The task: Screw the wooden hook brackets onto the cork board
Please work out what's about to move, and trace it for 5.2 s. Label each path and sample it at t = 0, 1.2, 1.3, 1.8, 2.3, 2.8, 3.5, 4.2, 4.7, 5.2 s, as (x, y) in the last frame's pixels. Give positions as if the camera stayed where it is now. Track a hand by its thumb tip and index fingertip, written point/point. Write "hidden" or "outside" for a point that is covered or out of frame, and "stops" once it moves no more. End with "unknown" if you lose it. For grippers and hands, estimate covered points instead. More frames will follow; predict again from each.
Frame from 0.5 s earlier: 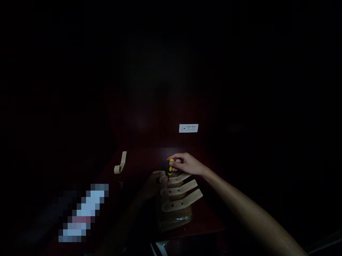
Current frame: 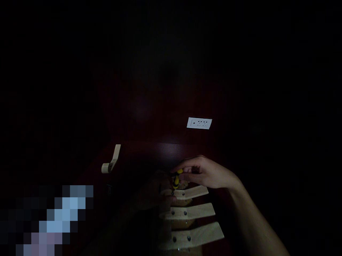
left hand: (172, 200)/(172, 185) (174, 201)/(172, 189) (174, 201)/(172, 189) (173, 200)/(171, 187) (174, 201)/(172, 188) (175, 201)/(172, 191) (175, 202)/(172, 192) (174, 201)/(174, 186) (178, 186)/(170, 190) (181, 185)/(178, 185)
right hand: (181, 178)/(171, 172) (184, 175)/(175, 170) (183, 177)/(178, 172) (181, 180)/(173, 178) (178, 186)/(178, 178) (182, 179)/(173, 176) (175, 169)/(179, 174) (174, 181)/(182, 181) (179, 168)/(182, 174) (185, 175)/(179, 176)

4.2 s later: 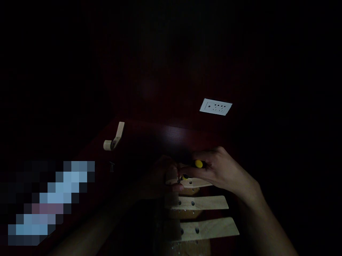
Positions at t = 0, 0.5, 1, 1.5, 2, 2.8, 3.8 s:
yellow and black screwdriver: (192, 169) (191, 168) (191, 164) (193, 164) (193, 162) (194, 166) (193, 166)
left hand: (181, 189)/(182, 173) (191, 177)/(180, 179) (194, 177)/(188, 174) (192, 180)/(189, 177) (192, 179)/(189, 175) (194, 185)/(187, 180) (192, 181)/(182, 181)
right hand: (186, 170)/(194, 170) (192, 156)/(193, 163) (202, 166)/(193, 166) (192, 170)/(198, 169) (195, 166)/(201, 167) (195, 171)/(201, 171) (198, 168)/(196, 170)

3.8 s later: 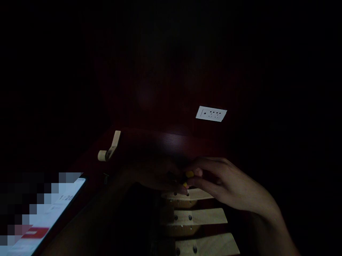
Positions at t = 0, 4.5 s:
left hand: (187, 194)/(178, 194) (183, 187)/(176, 190)
right hand: (193, 180)/(192, 182) (198, 185)/(191, 184)

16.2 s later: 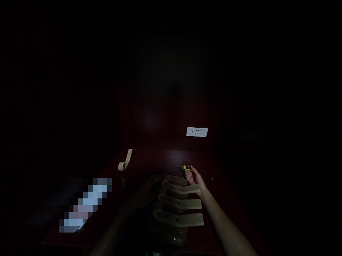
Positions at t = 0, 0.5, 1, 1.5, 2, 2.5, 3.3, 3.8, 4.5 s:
yellow and black screwdriver: (187, 168) (185, 168) (187, 168) (193, 170) (191, 170) (193, 171) (195, 171) (194, 168) (190, 169)
left hand: (165, 189)/(170, 177) (164, 191)/(168, 179) (138, 181)/(139, 178) (120, 178)/(126, 176) (122, 180)/(127, 180) (133, 174)/(134, 173) (147, 183)/(149, 176) (151, 177)/(154, 178) (164, 171)/(166, 176)
right hand: (189, 167)/(189, 167) (188, 166)/(187, 166) (190, 167)/(190, 166) (196, 168)/(195, 168) (195, 169)/(194, 169) (197, 169)/(196, 170) (197, 169)/(197, 169) (197, 167)/(195, 167) (194, 169)/(192, 168)

